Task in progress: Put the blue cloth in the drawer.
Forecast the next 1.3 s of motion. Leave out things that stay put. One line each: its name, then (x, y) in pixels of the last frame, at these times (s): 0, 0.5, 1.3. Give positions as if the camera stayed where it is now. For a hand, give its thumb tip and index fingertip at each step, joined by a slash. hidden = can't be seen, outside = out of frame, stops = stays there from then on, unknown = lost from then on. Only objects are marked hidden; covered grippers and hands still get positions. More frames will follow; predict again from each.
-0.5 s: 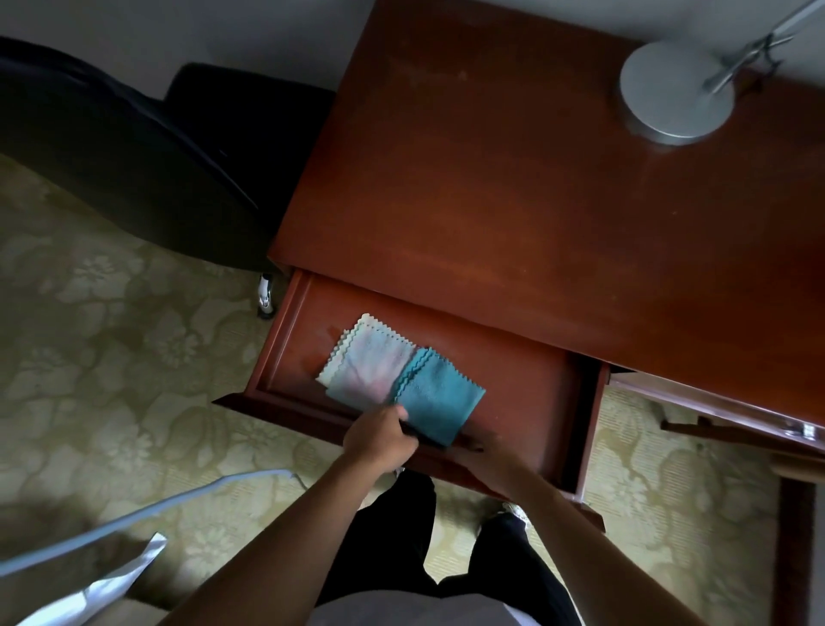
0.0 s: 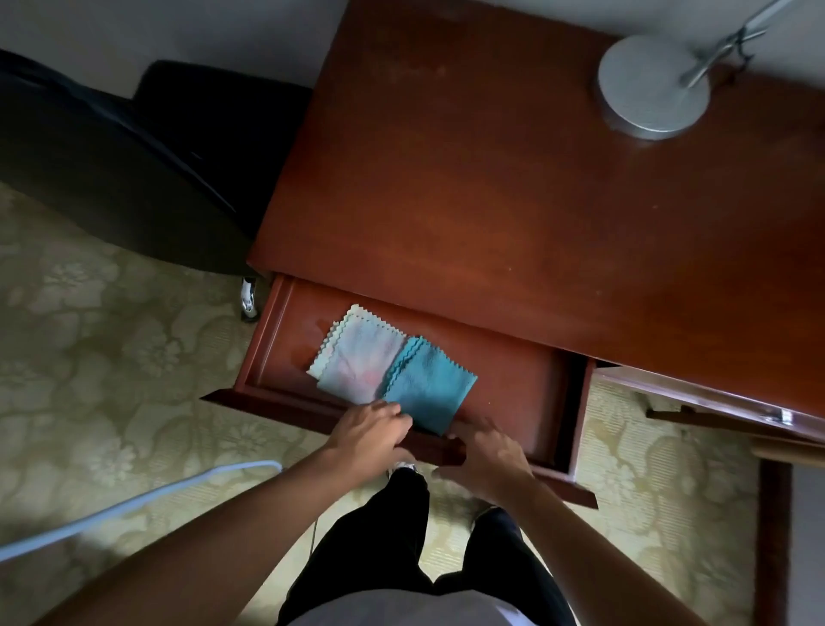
wooden desk drawer: (400, 439) (420, 351) (449, 326)
left hand: (414, 446)/(401, 432) (443, 362)/(441, 373) (448, 305)/(452, 309)
right hand: (431, 472)/(444, 431) (458, 382)/(452, 384) (481, 333)/(475, 333)

